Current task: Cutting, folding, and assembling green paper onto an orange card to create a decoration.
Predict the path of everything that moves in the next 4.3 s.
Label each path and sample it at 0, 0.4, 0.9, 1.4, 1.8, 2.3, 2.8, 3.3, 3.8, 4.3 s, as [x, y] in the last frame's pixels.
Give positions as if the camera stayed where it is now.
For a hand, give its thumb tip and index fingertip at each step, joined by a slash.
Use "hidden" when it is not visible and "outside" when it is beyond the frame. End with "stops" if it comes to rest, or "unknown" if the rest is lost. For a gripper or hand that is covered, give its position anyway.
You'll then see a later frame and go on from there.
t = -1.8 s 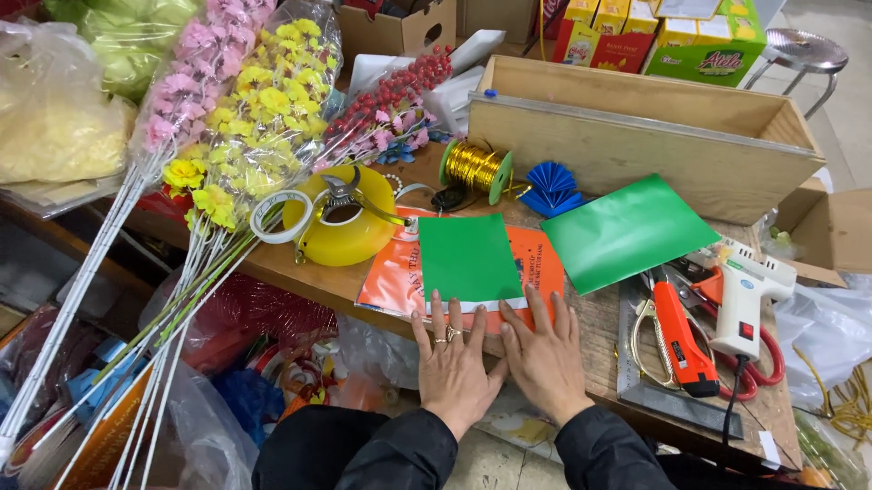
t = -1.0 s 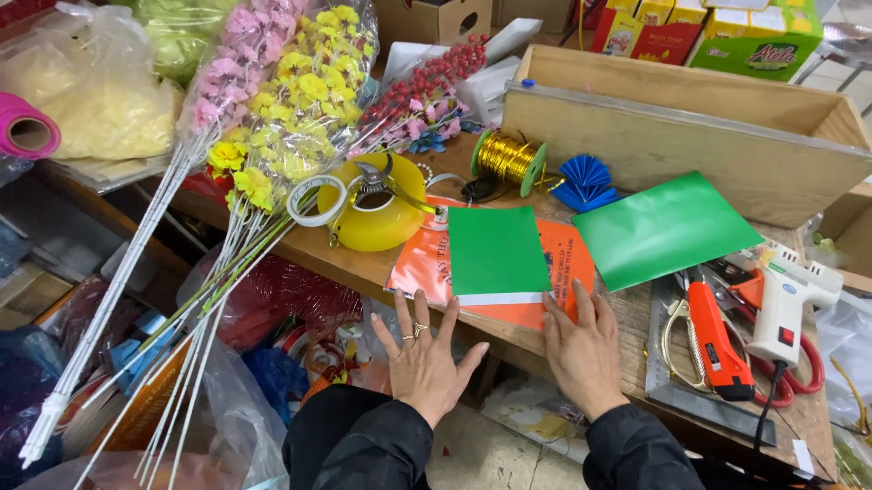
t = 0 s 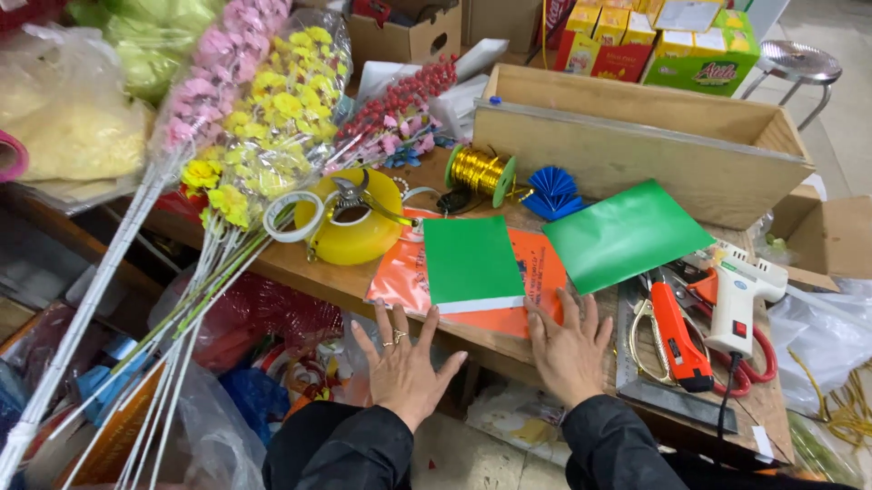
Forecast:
small green paper sheet with white back: [473, 263] [476, 262] [475, 262] [475, 262] [475, 261] [471, 272] [470, 274] [476, 286] [478, 321] [513, 403]
left hand: [465, 355]/[435, 307] [534, 341]/[498, 293] [462, 337]/[435, 303] [471, 321]/[455, 293] [469, 320]/[456, 293] [458, 324]/[437, 298] [433, 334]/[434, 338] [401, 327]/[411, 332] [427, 333]/[421, 314] [491, 346]/[441, 269]
right hand: [531, 318]/[526, 304] [532, 326]/[528, 302] [529, 325]/[526, 303] [527, 324]/[543, 293] [524, 326]/[544, 298] [524, 327]/[547, 300] [525, 328]/[545, 299] [497, 330]/[493, 328] [564, 307]/[566, 295] [528, 339]/[543, 344]

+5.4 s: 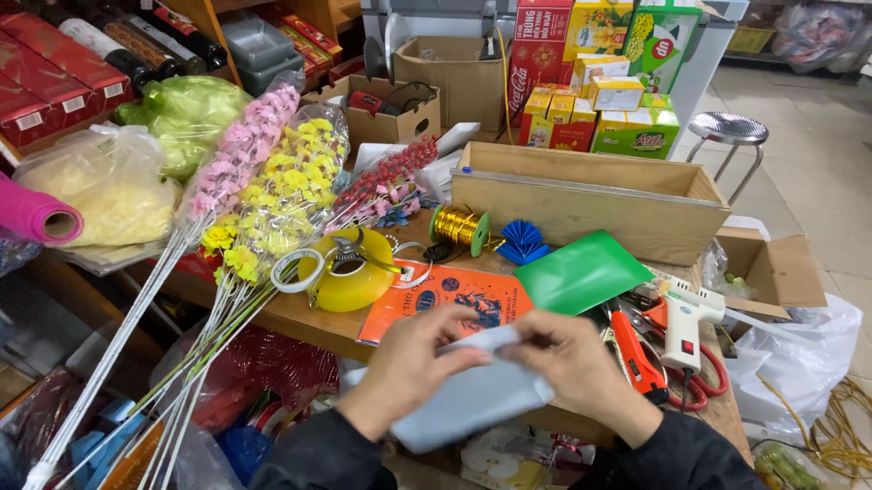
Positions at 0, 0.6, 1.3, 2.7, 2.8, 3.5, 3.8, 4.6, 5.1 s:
small green paper sheet with white back: [470, 391] [458, 316] [459, 314] [460, 312] stops
left hand: [491, 361]/[478, 320] [426, 363]/[444, 341] [442, 344]/[439, 348] [502, 371]/[486, 333] [501, 371]/[485, 333] [491, 383]/[485, 340] [490, 383]/[486, 339] [473, 372]/[441, 335] [483, 377]/[467, 335]
right hand: [503, 352]/[515, 354] [504, 347]/[497, 334] [505, 340]/[502, 339] [517, 336]/[507, 322] [517, 342]/[505, 324] [496, 363]/[494, 340] [497, 365]/[493, 343] [494, 361]/[494, 338] [484, 358]/[479, 331]

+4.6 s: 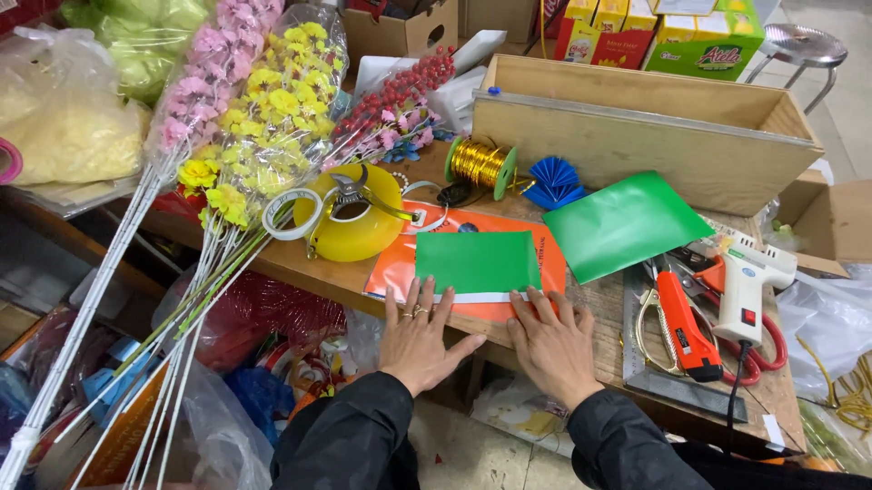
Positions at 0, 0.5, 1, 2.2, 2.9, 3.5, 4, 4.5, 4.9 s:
left hand: [489, 341]/[451, 294] [499, 343]/[481, 293] [502, 345]/[479, 293] [501, 352]/[480, 298] [444, 339]/[417, 297] [446, 343]/[420, 294] [517, 346]/[478, 290] [450, 325]/[421, 291] [453, 331]/[425, 285]
right hand: [511, 323]/[511, 297] [500, 322]/[495, 290] [504, 324]/[506, 295] [493, 322]/[495, 297] [544, 319]/[542, 303] [451, 315]/[451, 291] [541, 322]/[542, 294] [543, 321]/[541, 299] [538, 323]/[545, 289]

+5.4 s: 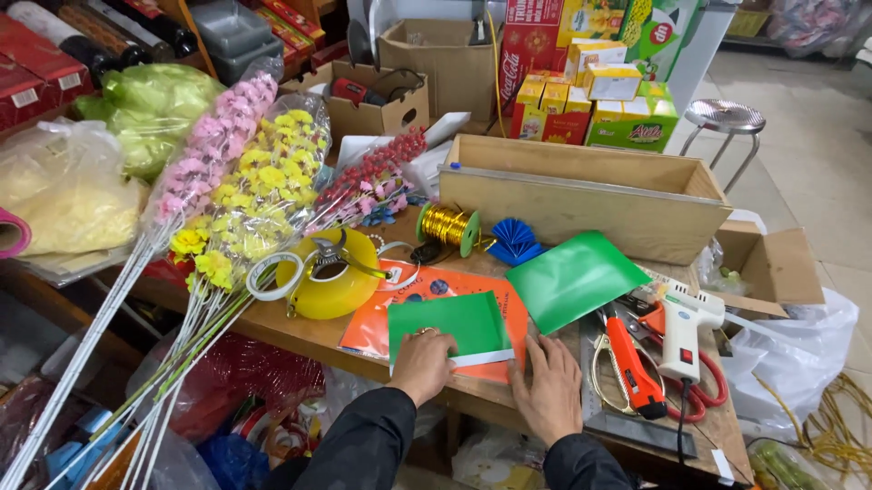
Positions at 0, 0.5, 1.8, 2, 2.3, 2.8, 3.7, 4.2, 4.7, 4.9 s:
small green paper sheet with white back: [450, 332] [437, 302] [455, 327] stops
left hand: [453, 366]/[451, 358] [449, 310]/[434, 305] [423, 351]/[420, 352] [416, 351]/[412, 350] [452, 355]/[447, 353] [453, 341]/[438, 351] [424, 349]/[407, 354] [420, 350]/[404, 355] [411, 355]/[393, 358] [409, 354]/[392, 357]
right hand: [513, 364]/[529, 339] [480, 342]/[480, 334] [483, 346]/[485, 349] [484, 345]/[486, 349] [482, 347]/[486, 349] [488, 343]/[498, 348] [491, 349]/[499, 347] [490, 351]/[500, 346] [500, 349]/[514, 342] [502, 348]/[513, 342]

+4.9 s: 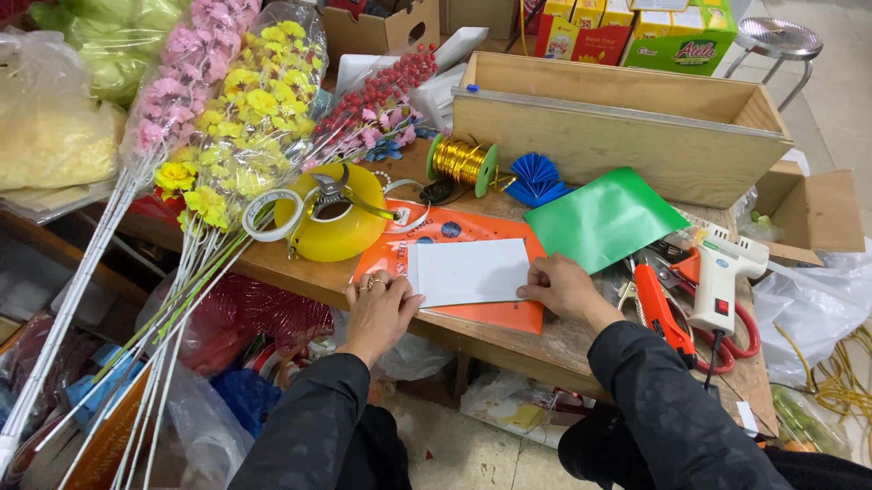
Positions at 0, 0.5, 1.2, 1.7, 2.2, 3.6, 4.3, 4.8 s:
small green paper sheet with white back: [469, 272] [470, 268] [478, 266] [478, 267] [475, 272] [475, 276] [458, 249] [471, 254]
left hand: [420, 298]/[402, 301] [422, 292]/[404, 292] [468, 316]/[446, 291] [470, 321]/[445, 291] [556, 333]/[521, 294] [474, 303]/[478, 303] [435, 251]/[434, 241] [444, 286]/[455, 261]
right hand: [519, 293]/[531, 288] [476, 306]/[475, 276] [455, 332]/[452, 290] [518, 311]/[538, 286] [536, 332]/[540, 291] [521, 315]/[541, 287] [464, 314]/[477, 262] [516, 282]/[499, 265]

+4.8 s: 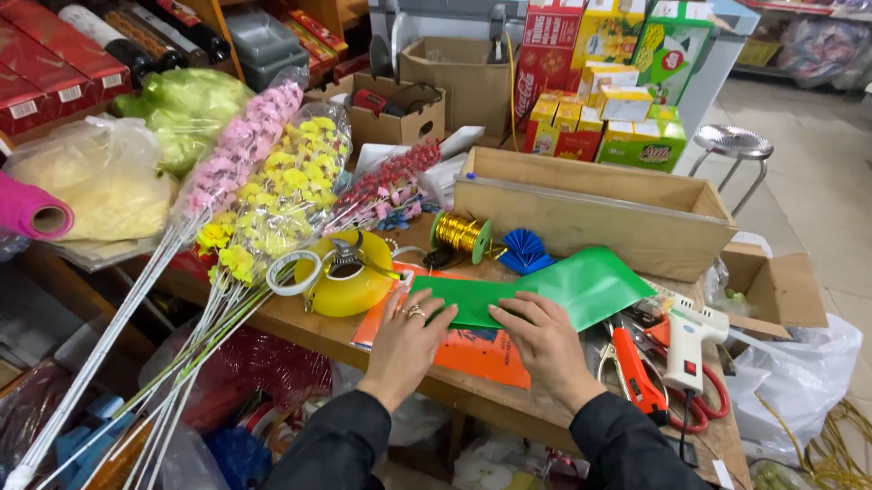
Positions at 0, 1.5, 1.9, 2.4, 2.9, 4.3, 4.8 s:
small green paper sheet with white back: [466, 302] [471, 331] stops
left hand: [442, 331]/[452, 309] [444, 349]/[441, 345] [445, 351]/[440, 347] [443, 351]/[440, 349] [442, 351]/[438, 348] [421, 339]/[409, 339] [501, 408]/[494, 362]
right hand: [505, 328]/[490, 312] [498, 350]/[500, 346] [498, 353]/[500, 349] [499, 352]/[499, 343] [449, 374]/[453, 350] [523, 371]/[521, 350] [485, 373]/[488, 350]

